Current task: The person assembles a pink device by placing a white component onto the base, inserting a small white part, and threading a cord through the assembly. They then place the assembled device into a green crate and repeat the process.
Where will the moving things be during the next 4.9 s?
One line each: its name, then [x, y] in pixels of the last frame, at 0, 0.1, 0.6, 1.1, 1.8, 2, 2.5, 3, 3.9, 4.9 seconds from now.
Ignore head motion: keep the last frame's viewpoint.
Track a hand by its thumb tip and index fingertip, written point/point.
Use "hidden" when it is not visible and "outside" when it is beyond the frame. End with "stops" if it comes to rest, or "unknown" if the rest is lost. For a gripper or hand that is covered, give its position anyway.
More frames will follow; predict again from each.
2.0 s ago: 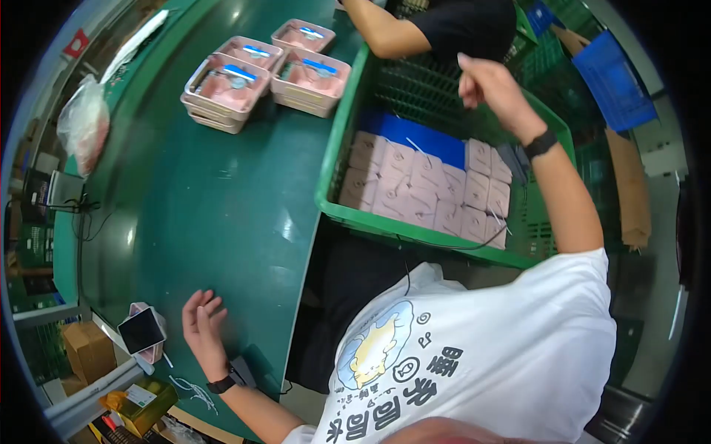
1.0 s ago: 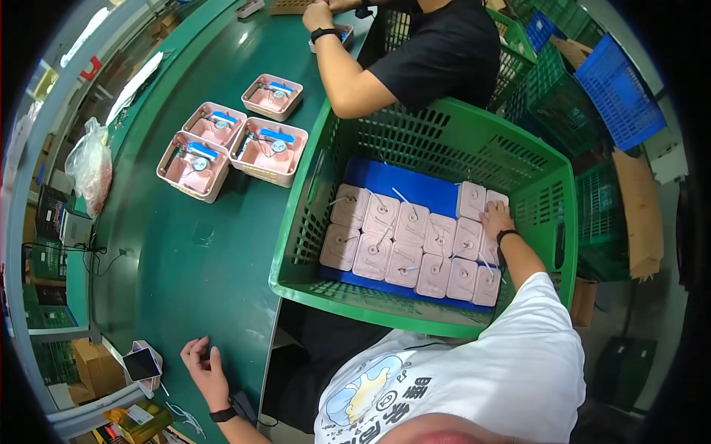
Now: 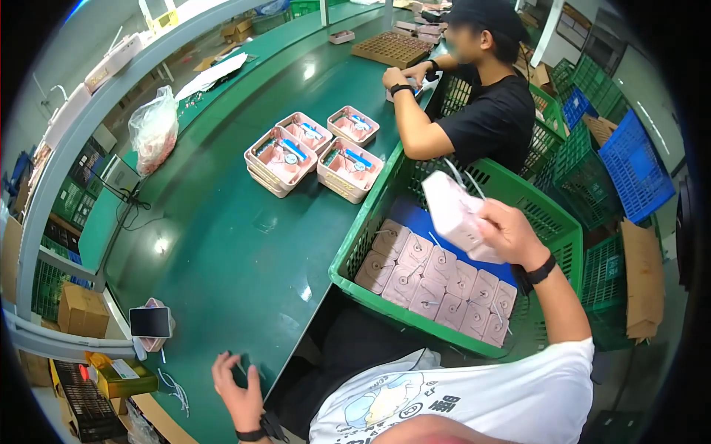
pink record-player-style device: [416, 252] [416, 252] [416, 252] [416, 252] [435, 247] [440, 245] [286, 266] [248, 291] [261, 285] [260, 284]
pink record-player-style device: [390, 239] [390, 239] [390, 239] [390, 239] [407, 227] [411, 223] [232, 283] [225, 331] stops
pink record-player-style device: [449, 206] [377, 223] [222, 333] [221, 366] stops
pink record-player-style device: [484, 236] [428, 217] [214, 373] [211, 381] [212, 384] [189, 390] stops
left hand: [250, 371]/[237, 359] [253, 376]/[239, 363] [215, 400]/[199, 390] [223, 399]/[199, 395] [232, 402]/[203, 397] [232, 392]/[201, 388] [251, 372]/[227, 361] [233, 375]/[212, 366] [234, 284]/[232, 277] [234, 285]/[230, 278]
right hand: [477, 228]/[481, 226] [427, 242]/[436, 234] [231, 378]/[226, 367] [407, 184]/[415, 189] [408, 241]/[414, 240] [428, 219]/[435, 224] [288, 265]/[289, 257] [229, 285]/[233, 273] [257, 273]/[257, 265] [257, 273]/[254, 267]

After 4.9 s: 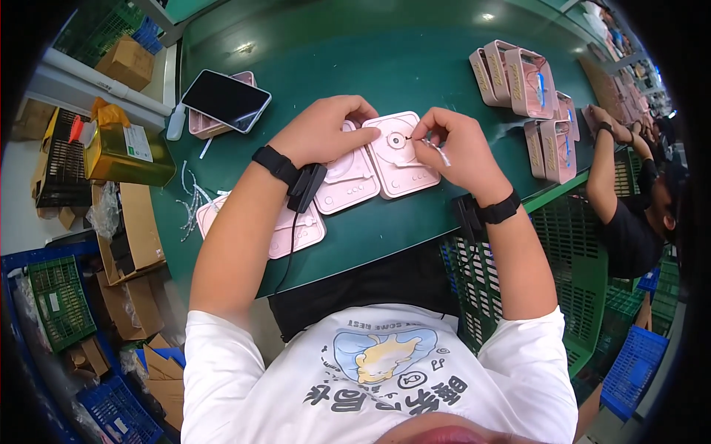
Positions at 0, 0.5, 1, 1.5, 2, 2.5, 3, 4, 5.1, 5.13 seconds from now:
left hand: [375, 132]/[370, 120] [376, 133]/[369, 120] [380, 130]/[378, 110] [369, 135]/[361, 130] [378, 133]/[372, 127] [383, 135]/[377, 127] [386, 142]/[379, 131] [386, 140]/[383, 130] [398, 145]/[378, 137] [398, 146]/[380, 137]
right hand: [415, 145]/[417, 136] [411, 140]/[412, 130] [405, 133]/[405, 114] [412, 136]/[401, 122] [406, 143]/[392, 135] [386, 157]/[394, 152] [408, 150]/[412, 144] [413, 155]/[412, 147] [407, 144]/[405, 134] [407, 144]/[405, 133]

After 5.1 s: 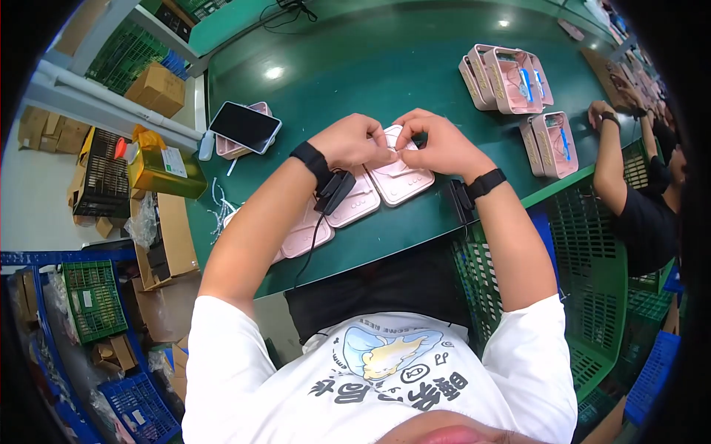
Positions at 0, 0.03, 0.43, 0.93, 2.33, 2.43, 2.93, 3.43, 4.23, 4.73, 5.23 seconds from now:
pink record-player-style device: [399, 169] [400, 168] [398, 157] [398, 148] [385, 108] [379, 116] [589, 74] [490, 137] [492, 156] stops
left hand: [396, 155]/[379, 149] [396, 156]/[381, 149] [394, 140]/[387, 133] [396, 144]/[394, 137] [356, 95]/[389, 94] [350, 93]/[389, 98] [369, 98]/[390, 105] [397, 145]/[393, 134] [342, 158]/[351, 150] [347, 169]/[357, 157] [333, 174]/[341, 162]
right hand: [404, 154]/[403, 145] [405, 153]/[403, 144] [404, 145]/[414, 135] [407, 125]/[419, 131] [383, 145]/[405, 67] [380, 152]/[386, 76] [573, 61]/[597, 81] [472, 150]/[511, 124] [365, 180]/[357, 169] [377, 185]/[370, 174] [356, 189]/[356, 181]

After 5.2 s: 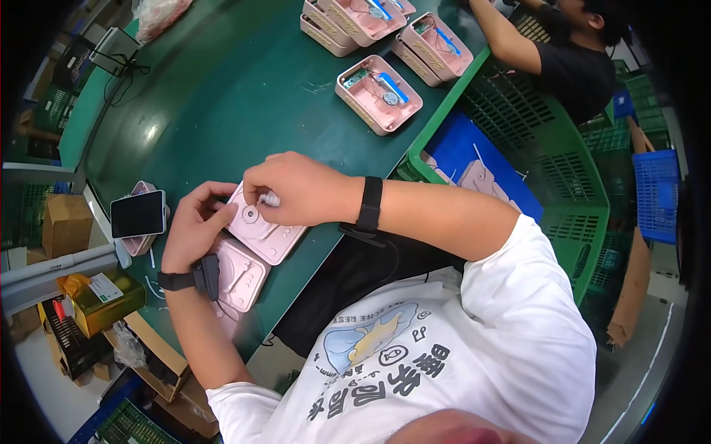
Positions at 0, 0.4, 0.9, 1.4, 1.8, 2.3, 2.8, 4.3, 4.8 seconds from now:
pink record-player-style device: [264, 222] [256, 227] [254, 228] [248, 233] [251, 231] [250, 233] [248, 239] [258, 232] [259, 232]
left hand: [235, 208]/[237, 192] [234, 207]/[236, 192] [242, 200]/[242, 188] [243, 203]/[239, 186] [243, 201]/[236, 195] [240, 226]/[239, 218] [274, 255]/[240, 212] [286, 250]/[258, 218] [282, 246]/[260, 210]
right hand: [262, 210]/[257, 203] [260, 208]/[255, 197] [272, 196]/[264, 181] [264, 196]/[254, 173] [266, 193]/[259, 182] [273, 195]/[253, 196] [271, 200]/[253, 203] [274, 198]/[267, 189] [271, 195]/[266, 185]

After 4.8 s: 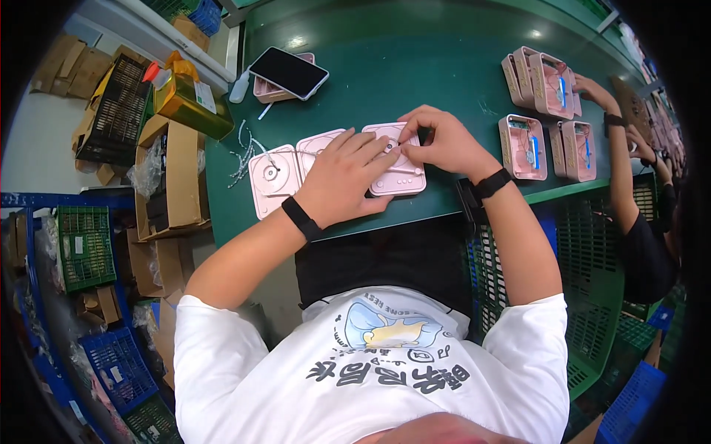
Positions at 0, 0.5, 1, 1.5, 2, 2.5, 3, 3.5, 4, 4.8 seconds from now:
pink record-player-style device: [394, 160] [404, 157] [405, 159] [404, 159] [395, 160] [391, 124] [511, 155] [526, 142] [531, 139] [535, 155]
pink record-player-style device: [319, 154] [319, 154] [319, 154] [319, 154] [319, 154] [319, 154] [319, 154] [326, 163] [356, 163] [390, 180]
left hand: [384, 189]/[396, 150] [398, 166]/[395, 161] [393, 164]/[392, 157] [390, 165]/[395, 154] [394, 171]/[392, 134] [386, 136]/[393, 104] [400, 187]/[408, 151] [341, 196]/[332, 156] [362, 200]/[344, 131] [395, 220]/[350, 143]
right hand: [406, 150]/[407, 141] [416, 154]/[426, 158] [415, 156]/[425, 158] [415, 159]/[425, 159] [403, 157]/[426, 157] [415, 121]/[423, 79] [494, 189]/[505, 111] [513, 154]/[543, 124] [516, 128]/[553, 137] [394, 165]/[397, 155]

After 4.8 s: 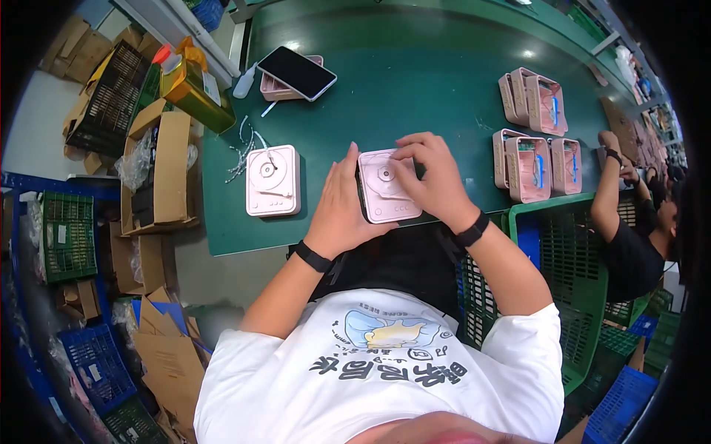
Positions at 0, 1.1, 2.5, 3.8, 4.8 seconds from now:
left hand: [390, 225]/[353, 147] [393, 223]/[356, 150] [387, 165]/[381, 148] [387, 220]/[384, 171] [377, 225]/[392, 182]
right hand: [394, 171]/[397, 162] [406, 176]/[411, 170] [398, 170]/[398, 156] [401, 181]/[391, 170] [404, 181]/[408, 173]

